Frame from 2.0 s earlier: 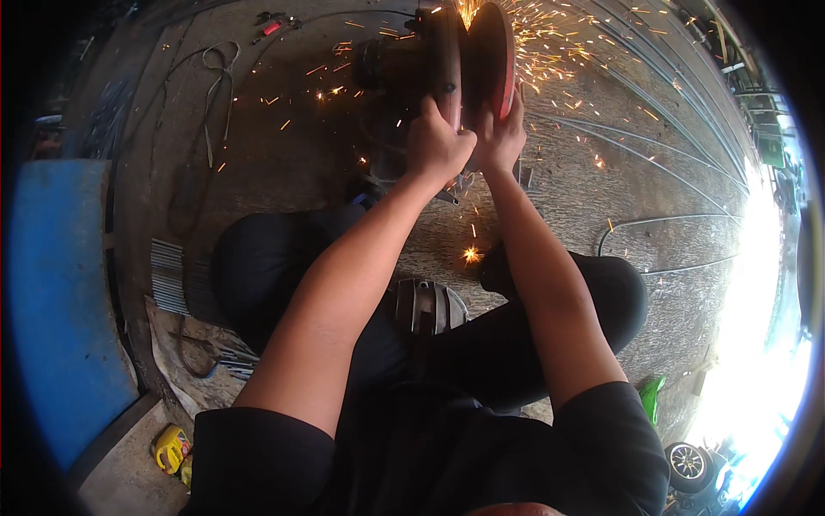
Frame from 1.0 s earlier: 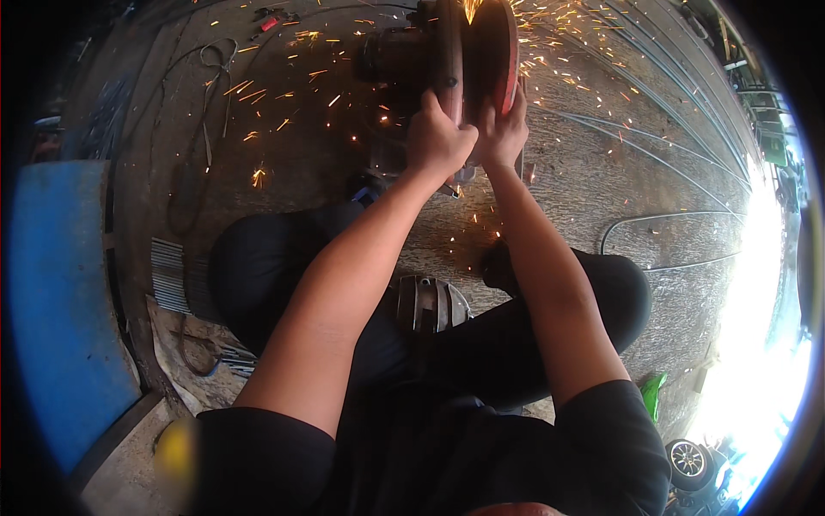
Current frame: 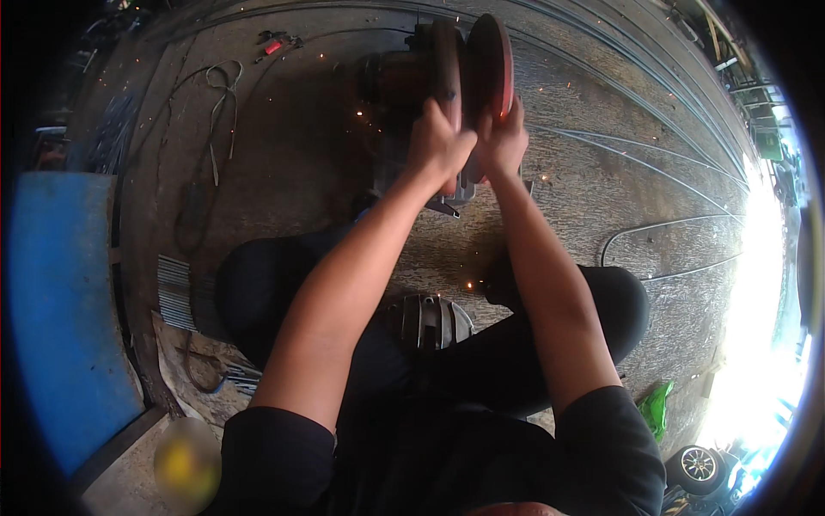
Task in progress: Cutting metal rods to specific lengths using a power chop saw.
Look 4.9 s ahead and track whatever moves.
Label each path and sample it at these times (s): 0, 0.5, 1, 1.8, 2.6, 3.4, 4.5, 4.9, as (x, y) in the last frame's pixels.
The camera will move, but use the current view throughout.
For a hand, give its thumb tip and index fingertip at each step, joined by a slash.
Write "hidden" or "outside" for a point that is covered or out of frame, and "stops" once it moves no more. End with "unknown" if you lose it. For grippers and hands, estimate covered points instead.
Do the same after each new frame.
red chop saw head: (464, 71) (476, 55) stops
U-shaped metal rod: hidden (365, 134) (367, 138) (306, 137) (140, 137) (492, 6) (185, 210) (209, 329)
left hand: (464, 135)/(434, 108) (360, 87)/(356, 95) (369, 139)/(369, 149) (302, 138)/(311, 144) (97, 140)/(115, 114) outside (148, 206)/(138, 187) (197, 342)/(192, 335)
right hand: (486, 110)/(511, 92) (536, 181)/(530, 184) (444, 207)/(437, 208) (368, 259)/(368, 244) (234, 33)/(240, 17) outside (185, 96)/(190, 79) (193, 285)/(193, 279)

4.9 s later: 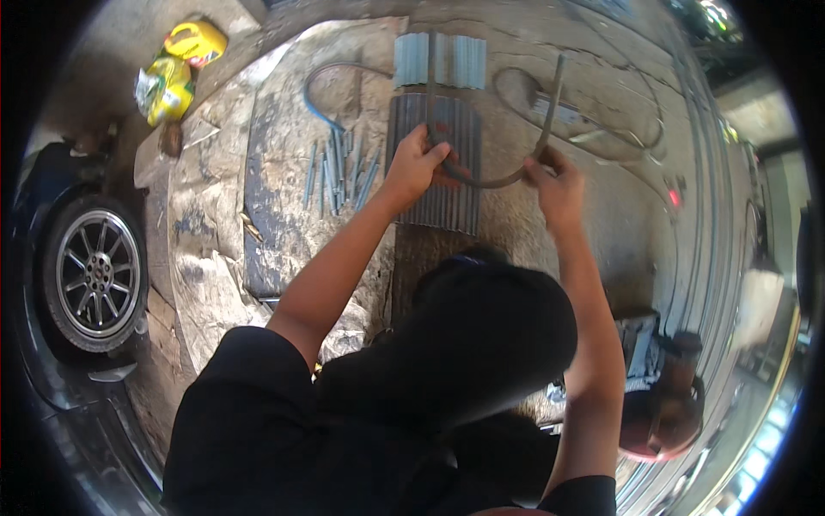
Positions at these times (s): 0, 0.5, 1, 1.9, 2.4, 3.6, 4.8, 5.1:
U-shaped metal rod: (482, 183) (351, 154) (310, 76) (300, 79) (303, 79) (300, 81) (391, 84) hidden
left hand: (447, 143)/(447, 127) (342, 149)/(348, 148) (327, 87)/(317, 81) (302, 92)/(298, 90) (303, 97)/(300, 95) (297, 88)/(295, 94) (649, 286)/(658, 292) (633, 365)/(632, 366)
right hand: (532, 160)/(532, 153) (407, 171)/(408, 176) (316, 144)/(315, 151) (369, 149)/(367, 155) (377, 154)/(377, 159) (391, 172)/(394, 179) (641, 290)/(643, 288) (611, 354)/(610, 349)

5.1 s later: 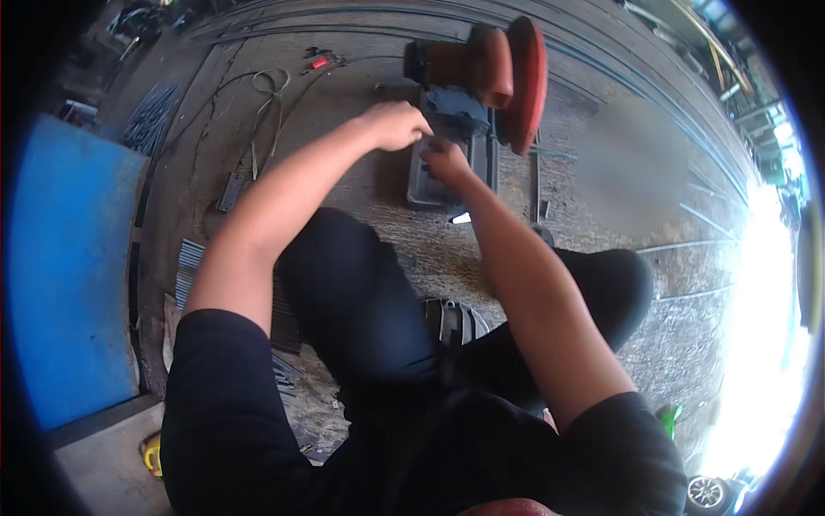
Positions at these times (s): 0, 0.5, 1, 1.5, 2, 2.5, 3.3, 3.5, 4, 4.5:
red chop saw head: (503, 75) (504, 78) (518, 67) (499, 53) (503, 51) (504, 53) (501, 53) (502, 52) (493, 49) (488, 54)
small metal offcut: (544, 210) (544, 210) (544, 210) (544, 210) (526, 111) (531, 109) (537, 109) (539, 109) (577, 129) (611, 151)
left hand: (416, 138)/(424, 136) (526, 90)/(528, 81) (527, 31)/(533, 29) (506, 18)/(506, 10) (509, 24)/(510, 16) (510, 24)/(511, 16) (509, 22)/(507, 14) (508, 22)/(507, 14) outside outside
right hand: (423, 156)/(425, 153) (485, 220)/(489, 225) (565, 198)/(568, 201) (539, 177)/(538, 178) (511, 115)/(510, 114) (506, 115)/(505, 113) (505, 117)/(504, 116) (504, 117)/(503, 117) (546, 150)/(539, 151) (473, 226)/(465, 231)

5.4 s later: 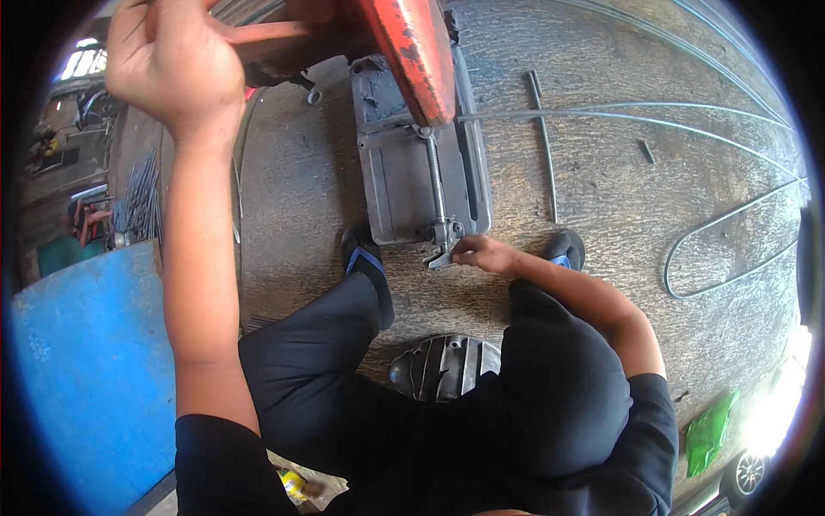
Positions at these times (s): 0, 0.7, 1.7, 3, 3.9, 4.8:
right hand: (456, 261)/(458, 255) (452, 268)/(454, 255) (489, 279)/(472, 271) (472, 267)/(467, 248) (453, 146)/(455, 134) (600, 112)/(602, 112)

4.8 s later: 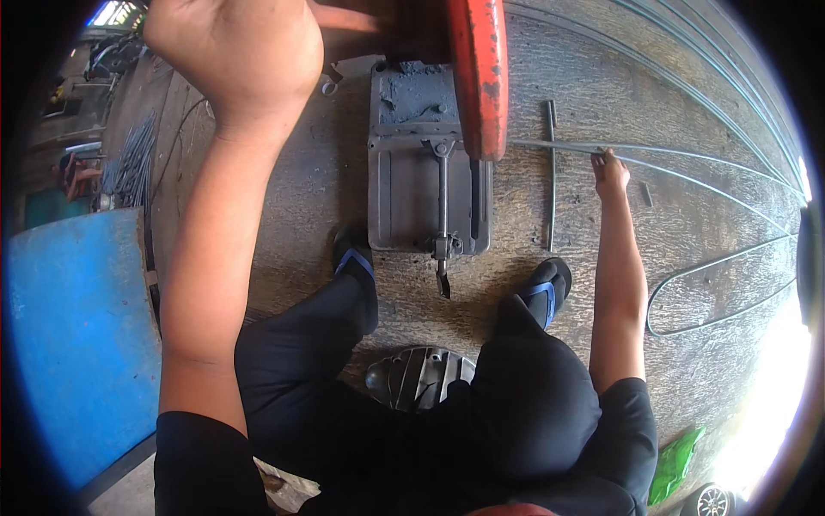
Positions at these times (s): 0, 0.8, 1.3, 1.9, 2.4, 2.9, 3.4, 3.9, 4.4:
red chop saw head: (445, 54) (458, 59) (453, 51) (438, 38) (396, 45) (372, 25) stops
pair of long steel rods: (606, 151) (613, 150) (603, 155) (603, 155) (603, 155) (572, 150) (551, 137) (556, 149) (547, 146)
short straight metal rod: (553, 175) (553, 175) (553, 175) (564, 203) (577, 229) (464, 188) (372, 136) (387, 138) (387, 141)
left hand: outside outside outside outside outside (351, 159)/(350, 147) (397, 170)/(400, 170) (399, 167)/(405, 154) (382, 152)/(384, 152)
right hand: (608, 149)/(609, 150) (617, 152)/(613, 151) (563, 148)/(566, 149) (560, 202)/(567, 201) (583, 217)/(588, 221) (545, 182)/(545, 175) (479, 147)/(472, 139) (562, 158)/(565, 155) (554, 154)/(553, 151)

